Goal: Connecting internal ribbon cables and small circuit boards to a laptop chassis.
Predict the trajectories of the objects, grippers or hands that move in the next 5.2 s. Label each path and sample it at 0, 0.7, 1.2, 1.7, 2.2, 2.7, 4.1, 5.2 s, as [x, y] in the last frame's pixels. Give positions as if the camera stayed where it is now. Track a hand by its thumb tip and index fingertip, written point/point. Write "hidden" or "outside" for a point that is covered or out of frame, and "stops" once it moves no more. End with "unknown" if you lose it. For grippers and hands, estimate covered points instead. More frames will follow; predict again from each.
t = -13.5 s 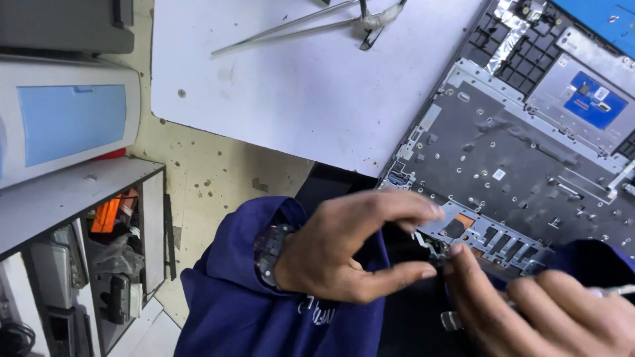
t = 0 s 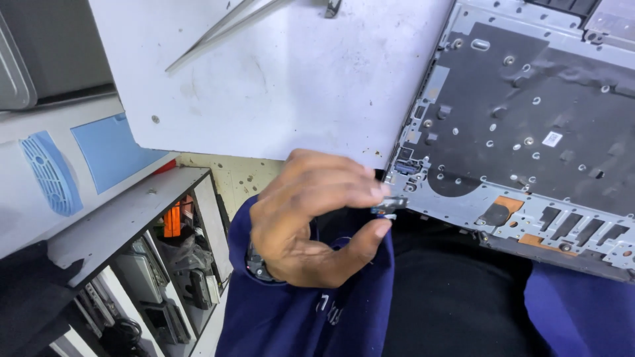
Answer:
small blue circuit board: [389, 206] [380, 215] [360, 271] [352, 232] [333, 193] [329, 187] [327, 175] [338, 163]
silver precision screwdriver: hidden hidden [528, 328] [472, 285] [441, 239] [435, 234] [434, 227] [442, 225]
left hand: [391, 215]/[378, 198] [382, 207]/[395, 194] [381, 255]/[356, 268] [369, 251]/[336, 242] [333, 194]/[350, 188] [329, 192]/[350, 185] [326, 182]/[344, 181] [339, 176]/[350, 176]

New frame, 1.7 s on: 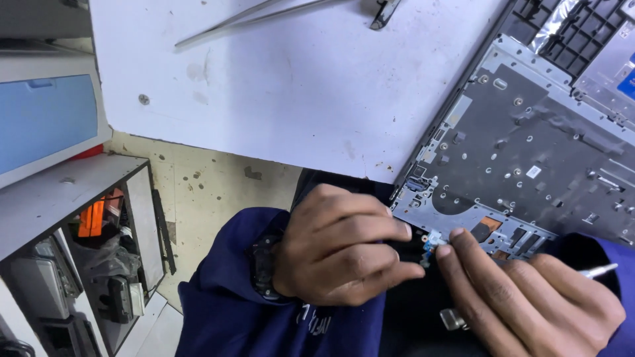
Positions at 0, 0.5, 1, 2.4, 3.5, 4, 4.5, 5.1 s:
small blue circuit board: [432, 245] [409, 202] [400, 195] [395, 181] [406, 171] [407, 168] [406, 171] [395, 173]
silver precision screwdriver: [516, 297] [486, 252] [477, 248] [471, 241] [478, 239] [478, 235] [479, 239] [454, 238]
left hand: [426, 264]/[392, 254] [385, 202]/[402, 196] [378, 199]/[399, 194] [376, 188]/[394, 189] [391, 183]/[399, 185] [397, 174]/[401, 177] [384, 180]/[400, 173] [377, 183]/[395, 171]
right hand: [458, 269]/[441, 246] [445, 230]/[432, 204] [440, 218]/[427, 201] [433, 208]/[416, 195] [443, 208]/[423, 193] [443, 204]/[423, 191] [442, 203]/[423, 189] [422, 214]/[427, 185]

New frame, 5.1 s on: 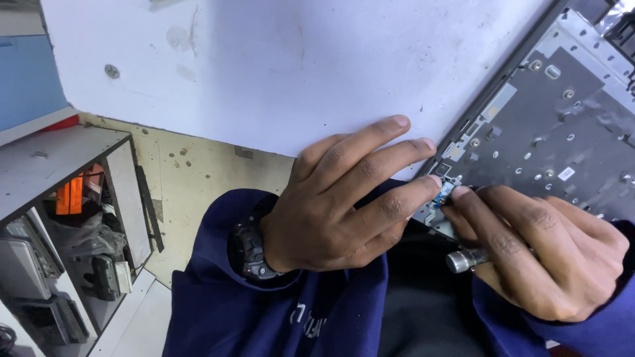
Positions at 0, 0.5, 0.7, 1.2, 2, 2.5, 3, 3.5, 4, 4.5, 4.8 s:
small blue circuit board: [444, 192] [437, 201] [441, 194] [441, 194] [449, 198] [444, 196] [457, 204] [454, 202] [512, 218] [450, 195] [453, 193]
silver precision screwdriver: [488, 255] [483, 252] [514, 272] [495, 274] [494, 257] [486, 254] [499, 258] [498, 253] [561, 274] [492, 249] [492, 248]
left hand: [413, 196]/[434, 183] [411, 196]/[432, 177] [411, 197]/[433, 177] [410, 196]/[433, 174] [408, 198]/[435, 175] [406, 196]/[430, 176] [409, 200]/[433, 177] [409, 198]/[430, 174] [412, 201]/[434, 172] [408, 198]/[431, 169] [428, 195]/[448, 192]
right hand: [451, 225]/[459, 193] [459, 207]/[449, 188] [483, 211]/[482, 193] [480, 217]/[460, 204] [474, 224]/[456, 203] [457, 218]/[463, 190] [477, 214]/[477, 198] [477, 215]/[476, 197] [530, 276]/[534, 210] [484, 210]/[471, 193] [464, 213]/[470, 194]

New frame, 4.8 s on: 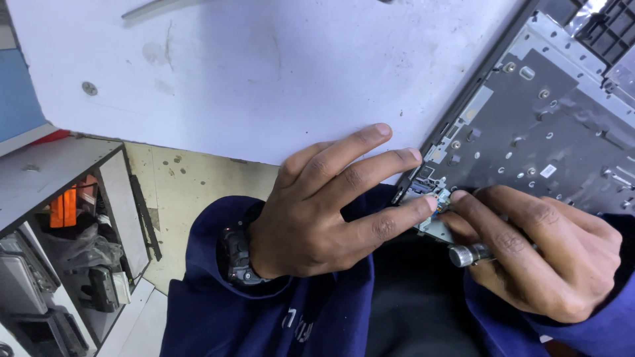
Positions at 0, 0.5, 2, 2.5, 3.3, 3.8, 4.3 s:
small blue circuit board: [440, 200] [439, 198] [498, 227] [545, 261] [545, 261] hidden hidden
silver precision screwdriver: [481, 252] [481, 252] hidden hidden outside outside [634, 333]
left hand: [415, 203]/[435, 200] [440, 209]/[437, 199] [506, 246]/[475, 215] [564, 255]/[544, 219] outside outside [462, 231]/[473, 231]
right hand: [453, 218]/[458, 199] [464, 230]/[458, 198] unknown

